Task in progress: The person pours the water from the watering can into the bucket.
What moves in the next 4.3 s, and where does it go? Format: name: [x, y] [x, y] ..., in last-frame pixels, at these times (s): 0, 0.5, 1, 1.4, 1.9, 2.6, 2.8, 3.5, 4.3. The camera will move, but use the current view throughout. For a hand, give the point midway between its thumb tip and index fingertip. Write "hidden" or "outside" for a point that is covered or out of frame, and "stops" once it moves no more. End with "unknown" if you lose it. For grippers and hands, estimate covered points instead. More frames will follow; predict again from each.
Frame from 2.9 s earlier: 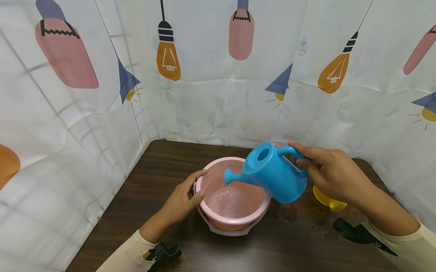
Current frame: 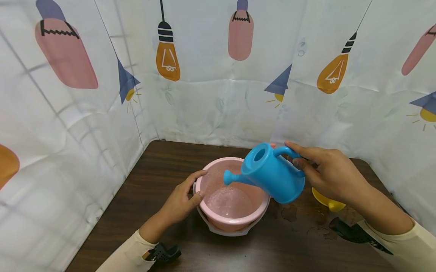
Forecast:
right hand: [287, 154] [287, 154] [286, 155] [286, 154] [286, 154] [284, 155] [284, 154] [281, 154] [276, 153]

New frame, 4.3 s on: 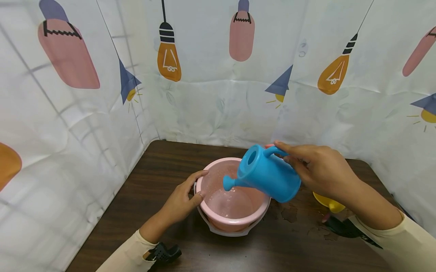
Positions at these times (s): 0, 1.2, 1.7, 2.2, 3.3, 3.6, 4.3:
blue watering can: [269, 175] [265, 174] [263, 176] [261, 175] [257, 177] [256, 177] [261, 175]
right hand: [277, 154] [267, 154] [263, 155] [258, 155] [247, 155] [245, 155] [256, 154]

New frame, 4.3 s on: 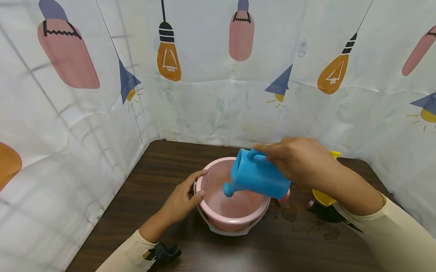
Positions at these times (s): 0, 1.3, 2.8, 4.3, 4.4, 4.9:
blue watering can: [260, 175] [280, 174] [311, 163] [316, 167] [314, 168] [310, 174]
right hand: [255, 154] [303, 160] [340, 174] [329, 185] [326, 186] [316, 193]

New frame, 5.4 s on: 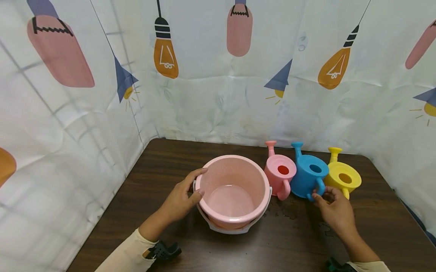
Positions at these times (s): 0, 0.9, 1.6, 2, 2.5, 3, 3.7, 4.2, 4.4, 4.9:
yellow watering can: [340, 181] [340, 181] [338, 185] [338, 183] [338, 183] [339, 183] [346, 175] [356, 169] [359, 167] [361, 161]
right hand: [314, 194] [314, 199] [344, 197] [344, 199] [340, 200] [347, 202] [366, 193] [386, 186] [391, 184] [391, 176]

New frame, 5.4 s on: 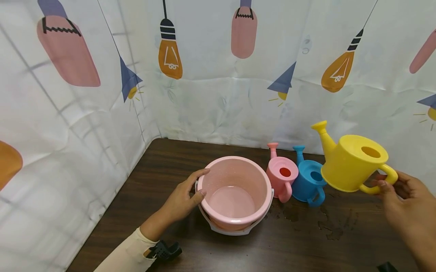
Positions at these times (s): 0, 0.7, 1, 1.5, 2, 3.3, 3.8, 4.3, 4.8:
yellow watering can: [354, 163] [328, 165] [321, 167] [311, 170] [303, 174] [289, 181] [287, 181] [285, 180] [283, 179]
right hand: [384, 175] [361, 174] [351, 175] [341, 175] [333, 176] [313, 176] [311, 174] [306, 172] [304, 169]

